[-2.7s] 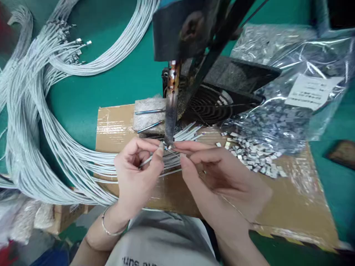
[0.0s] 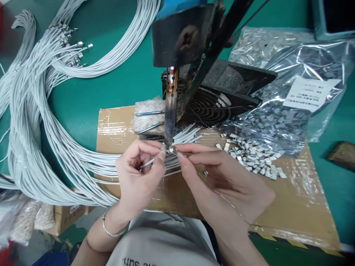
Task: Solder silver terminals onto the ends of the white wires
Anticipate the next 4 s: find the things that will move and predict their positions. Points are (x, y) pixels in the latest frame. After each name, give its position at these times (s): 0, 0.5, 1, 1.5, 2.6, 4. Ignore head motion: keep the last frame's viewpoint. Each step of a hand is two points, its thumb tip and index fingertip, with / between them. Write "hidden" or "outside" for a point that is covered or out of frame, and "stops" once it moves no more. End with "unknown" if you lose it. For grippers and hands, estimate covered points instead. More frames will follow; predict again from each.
white wire with silver terminal: (148, 163) (147, 163) (147, 163) (148, 164) (147, 208) (147, 217)
thin solder wire: (223, 197) (222, 197) (220, 196) (219, 196) (222, 230) (218, 238)
left hand: (165, 152)/(161, 158) (165, 152)/(161, 160) (165, 152)/(162, 159) (165, 153)/(162, 159) (164, 194)/(164, 201) (166, 203)/(162, 212)
right hand: (181, 156)/(181, 165) (180, 158)/(179, 163) (180, 157)/(179, 162) (181, 157)/(181, 164) (182, 186)/(185, 207) (180, 196)/(181, 217)

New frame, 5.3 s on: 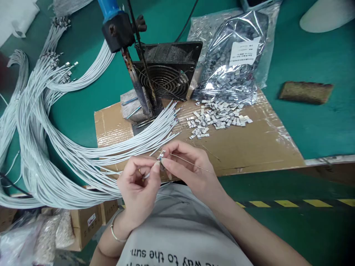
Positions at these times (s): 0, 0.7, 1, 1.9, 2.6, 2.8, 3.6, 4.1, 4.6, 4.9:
white wire with silver terminal: (147, 175) (151, 176) (145, 171) (145, 169) (145, 169) (145, 169) (146, 170) (147, 170) (162, 174) (164, 174)
white wire: hidden hidden hidden hidden hidden hidden hidden hidden (159, 157) (163, 164)
thin solder wire: (190, 163) (190, 162) (196, 160) (194, 161) (195, 165) (195, 165) (195, 162) (195, 161) (251, 146) (267, 155)
left hand: (159, 160)/(158, 167) (165, 163)/(163, 170) (156, 157)/(154, 168) (158, 158)/(156, 167) (159, 159)/(157, 167) (160, 159)/(157, 167) (160, 160)/(158, 167) (160, 161)/(159, 168) (154, 164)/(158, 161) (152, 166)/(158, 166)
right hand: (159, 161)/(166, 161) (166, 159)/(168, 164) (168, 146)/(167, 162) (165, 147)/(170, 163) (166, 148)/(170, 162) (166, 148)/(170, 162) (166, 146)/(171, 163) (167, 145)/(169, 162) (262, 121)/(217, 138) (230, 127)/(215, 136)

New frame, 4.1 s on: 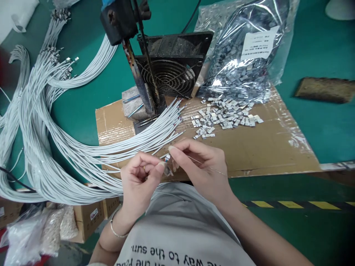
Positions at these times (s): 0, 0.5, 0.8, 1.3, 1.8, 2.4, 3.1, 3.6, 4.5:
white wire with silver terminal: (149, 172) (164, 175) (167, 174) (165, 191) stops
white wire: hidden (161, 157) (165, 164) (162, 173) (162, 178) (155, 174) (157, 177) (157, 177) (158, 172)
thin solder wire: (200, 163) (263, 149) (281, 159) (221, 168) (217, 170) (211, 173) (212, 174) (216, 181) (212, 173)
left hand: (163, 162)/(161, 169) (156, 164)/(160, 161) (153, 166)/(160, 167) (179, 166)/(177, 170) (180, 174)/(176, 179) (171, 164)/(168, 172) (173, 170)/(169, 177) (173, 170)/(170, 177) (169, 171)/(173, 172)
right hand: (170, 146)/(172, 164) (277, 122)/(224, 139) (240, 128)/(222, 137) (185, 165)/(183, 161) (179, 169)/(185, 178) (176, 165)/(172, 169) (174, 170)/(172, 174) (178, 172)/(171, 176) (175, 168)/(174, 171)

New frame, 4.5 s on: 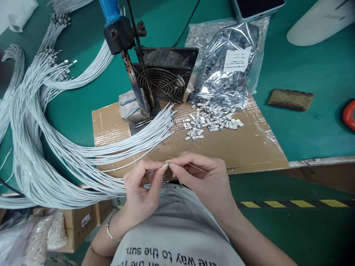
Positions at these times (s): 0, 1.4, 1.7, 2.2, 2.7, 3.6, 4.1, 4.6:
white wire: (152, 170) (151, 171) (150, 170) (148, 169) (149, 169) (143, 156) stops
thin solder wire: (200, 169) (197, 166) (194, 166) (196, 180) (200, 168) (246, 167) (248, 166) (211, 149)
small silver terminal: hidden hidden hidden hidden hidden (199, 138) (203, 138) (172, 144)
left hand: (162, 170)/(165, 170) (160, 168)/(163, 170) (160, 165)/(163, 170) (163, 159)/(160, 164) (162, 166)/(161, 169) (156, 149)/(153, 152) stops
right hand: (167, 166)/(166, 168) (164, 164)/(169, 169) (164, 162)/(166, 169) (165, 163)/(160, 169) (173, 155)/(174, 168) (203, 137)/(200, 139) (209, 140)/(204, 141) (175, 141)/(173, 139)

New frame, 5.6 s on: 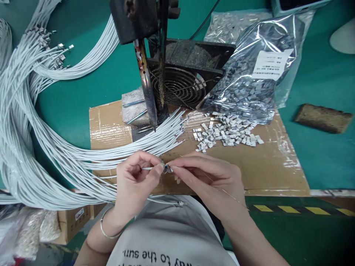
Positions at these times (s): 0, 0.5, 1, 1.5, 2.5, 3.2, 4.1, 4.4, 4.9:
white wire: (148, 168) (148, 169) (148, 170) (149, 170) (142, 160) (140, 148) (138, 142) stops
thin solder wire: (221, 189) (221, 182) (221, 183) (219, 181) (213, 174) (200, 167) (201, 160) stops
small silver terminal: (169, 168) (181, 162) (173, 163) (169, 167) (161, 153) (159, 137) (157, 131) stops
left hand: (161, 164)/(161, 169) (161, 164)/(161, 169) (162, 165)/(162, 169) (164, 165)/(163, 170) (154, 156)/(154, 158) (152, 143)/(152, 144) (151, 136)/(150, 139) stops
right hand: (173, 166)/(169, 170) (187, 161)/(178, 159) (177, 159)/(171, 162) (171, 163)/(169, 167) (193, 154)/(181, 134) (171, 145)/(174, 152) (171, 138)/(174, 145) stops

